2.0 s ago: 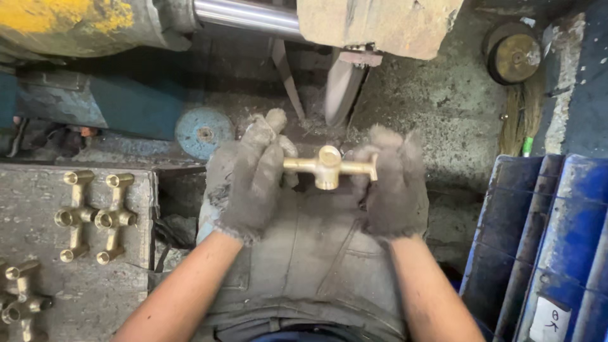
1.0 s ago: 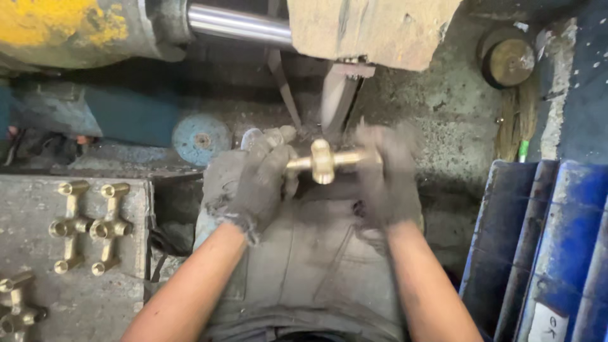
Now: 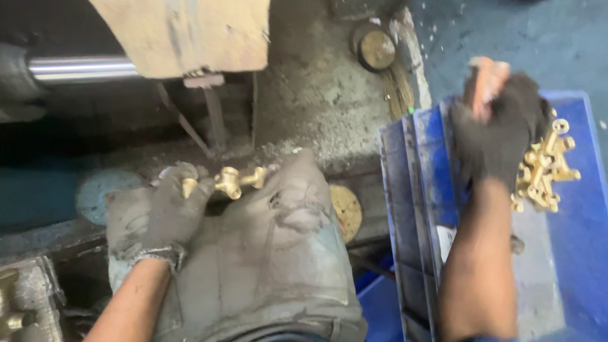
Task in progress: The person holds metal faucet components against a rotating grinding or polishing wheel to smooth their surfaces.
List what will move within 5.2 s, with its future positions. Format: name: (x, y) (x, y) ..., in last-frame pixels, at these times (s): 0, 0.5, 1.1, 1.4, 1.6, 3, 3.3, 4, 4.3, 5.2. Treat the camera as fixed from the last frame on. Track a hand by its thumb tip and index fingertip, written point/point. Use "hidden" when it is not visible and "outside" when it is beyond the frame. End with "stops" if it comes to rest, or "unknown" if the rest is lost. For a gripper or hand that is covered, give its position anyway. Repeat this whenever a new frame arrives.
brass faucet body: (228, 182) (229, 165) (230, 150) (213, 166) (221, 169) (235, 153) (234, 152) (231, 166) (233, 152) (227, 159)
orange polishing compound bar: (485, 93) (250, 201) (231, 178) (241, 174) (332, 150) hidden hidden hidden hidden hidden
left hand: (209, 184)/(196, 172) (212, 158)/(207, 160) (210, 145)/(213, 155) (201, 154)/(203, 157) (201, 164)/(192, 163) (203, 144)/(196, 129) (199, 126)/(204, 134) (193, 156)/(194, 150) (197, 134)/(200, 135) (194, 141)/(192, 144)
right hand: (459, 105)/(489, 90) (256, 196)/(245, 172) (225, 169)/(215, 166) (239, 175)/(227, 151) (347, 136)/(326, 107) (262, 147)/(265, 145) (260, 140)/(259, 140) (265, 158)/(261, 151) (255, 142)/(256, 136) (244, 142)/(240, 152)

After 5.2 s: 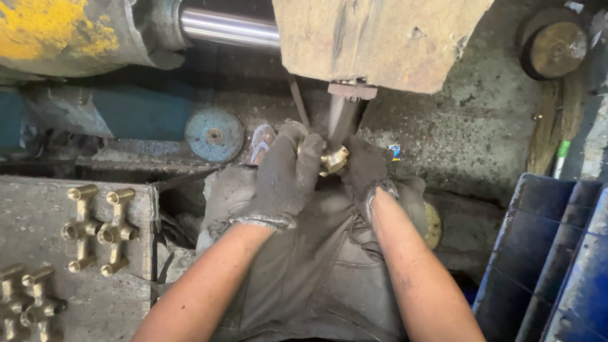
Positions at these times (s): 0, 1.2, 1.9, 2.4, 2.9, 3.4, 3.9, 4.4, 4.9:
brass faucet body: (333, 160) (336, 162) (323, 176) (319, 155) (320, 152) (323, 158) (324, 156) (328, 164) (326, 166)
left hand: (316, 142)/(309, 140) (309, 122)/(308, 110) (295, 179)/(296, 159) (292, 149)/(288, 141) (290, 142)/(291, 146) (290, 154)/(291, 142) (293, 147)/(296, 153) (305, 150)/(311, 164) (310, 143)/(318, 154)
right hand: (350, 140)/(341, 148) (365, 166)/(364, 164) (368, 163)/(370, 151) (359, 139)/(361, 130) (360, 130)/(364, 120) (369, 141)/(372, 125) (366, 144)/(378, 118) (369, 132)/(375, 134) (357, 152)/(361, 145)

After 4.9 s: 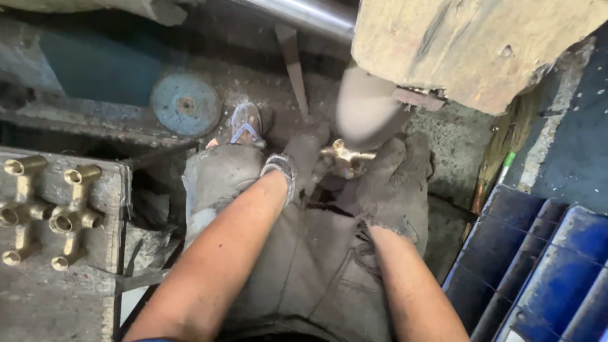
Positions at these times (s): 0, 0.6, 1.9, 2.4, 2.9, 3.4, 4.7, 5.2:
brass faucet body: (341, 156) (349, 161) (344, 142) (349, 156) (366, 152) (361, 154) (347, 161) (328, 140)
left hand: (323, 128)/(329, 141) (312, 152)/(312, 139) (348, 135)/(342, 132) (347, 128)/(342, 128) (338, 116)/(332, 85) (335, 113)/(339, 111) (321, 159)/(318, 144) (312, 142)/(306, 135)
right hand: (388, 148)/(387, 141) (402, 153)/(392, 143) (353, 117)/(346, 113) (352, 151)/(360, 132) (400, 171)/(410, 159) (401, 166)/(407, 165) (404, 143)/(407, 128) (373, 118)/(376, 114)

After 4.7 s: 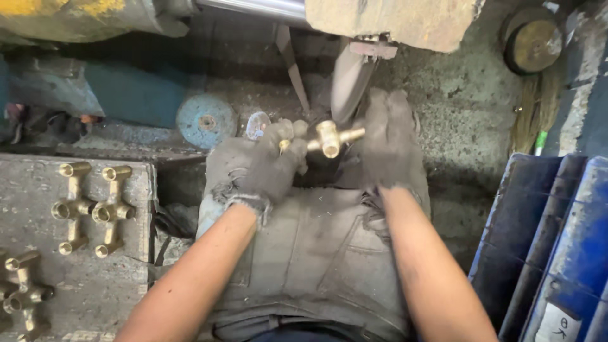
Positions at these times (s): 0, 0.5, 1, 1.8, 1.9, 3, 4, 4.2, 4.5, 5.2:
brass faucet body: (328, 140) (320, 131) (330, 143) (359, 247) (356, 248) (347, 132) (368, 204) (375, 229) (336, 254) (326, 167)
orange polishing compound bar: hidden hidden hidden hidden hidden hidden outside outside outside (447, 194)
left hand: (305, 141)/(302, 130) (301, 132)/(295, 126) (303, 147)/(297, 133) (331, 280)/(315, 242) (337, 283)/(318, 247) (321, 97)/(322, 96) (351, 248)/(338, 245) (347, 294)/(336, 277) (310, 216)/(312, 179) (310, 146)/(305, 130)
right hand: (377, 113)/(377, 99) (364, 107)/(368, 104) (393, 105)/(387, 104) (416, 222)/(391, 214) (410, 222)/(393, 213) (381, 126)/(379, 126) (436, 218)/(366, 181) (453, 213)/(364, 184) (352, 206)/(343, 224) (591, 241)/outside

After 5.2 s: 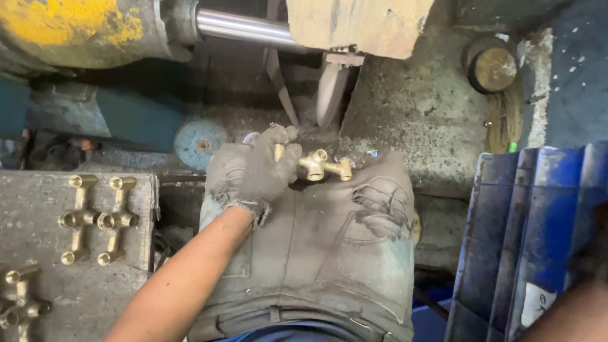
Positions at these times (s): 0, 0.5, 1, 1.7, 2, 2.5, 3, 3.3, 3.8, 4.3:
brass faucet body: (313, 165) (325, 136) (325, 132) (327, 144) (328, 161) (331, 146) (329, 135) (328, 132) (336, 166) (332, 139)
orange polishing compound bar: (411, 169) (339, 167) (341, 148) outside outside hidden hidden hidden hidden hidden
left hand: (298, 147)/(292, 134) (310, 118)/(306, 121) (309, 115)/(309, 119) (313, 125)/(305, 119) (302, 145)/(299, 133) (301, 110)/(307, 108) (308, 95)/(309, 94) (306, 94)/(308, 95) (321, 175)/(312, 153) (308, 100)/(311, 98)
right hand: (550, 213)/(580, 186) (326, 164)/(325, 152) (320, 146)/(318, 137) outside (542, 159)/(564, 142) (353, 153)/(350, 143) (353, 128)/(349, 137) (353, 126)/(347, 129) (351, 145)/(345, 137) (358, 133)/(354, 140)

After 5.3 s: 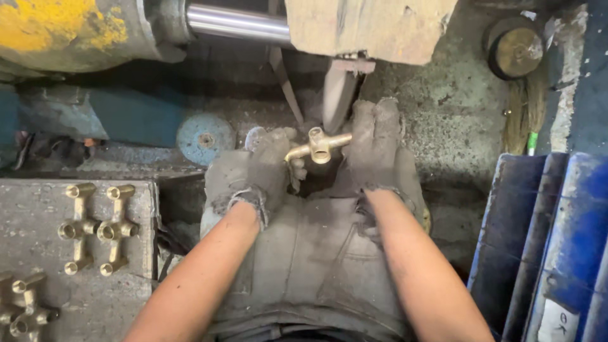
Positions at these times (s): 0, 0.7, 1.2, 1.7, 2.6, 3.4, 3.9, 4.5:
brass faucet body: (318, 146) (322, 139) (321, 139) (319, 142) (334, 223) (317, 156) (314, 143) (314, 142)
left hand: (287, 137)/(294, 132) (289, 134)/(296, 138) (289, 144)/(295, 144) (316, 154)/(302, 138) (286, 190)/(304, 170) (278, 140)/(288, 142) (277, 127)/(284, 130) (278, 127)/(286, 130)
right hand: (363, 110)/(362, 107) (371, 100)/(369, 102) (363, 98)/(362, 101) (335, 121)/(344, 111) (419, 233)/(390, 220) (367, 123)/(359, 123) (345, 124)/(356, 108) (338, 120)/(356, 103)

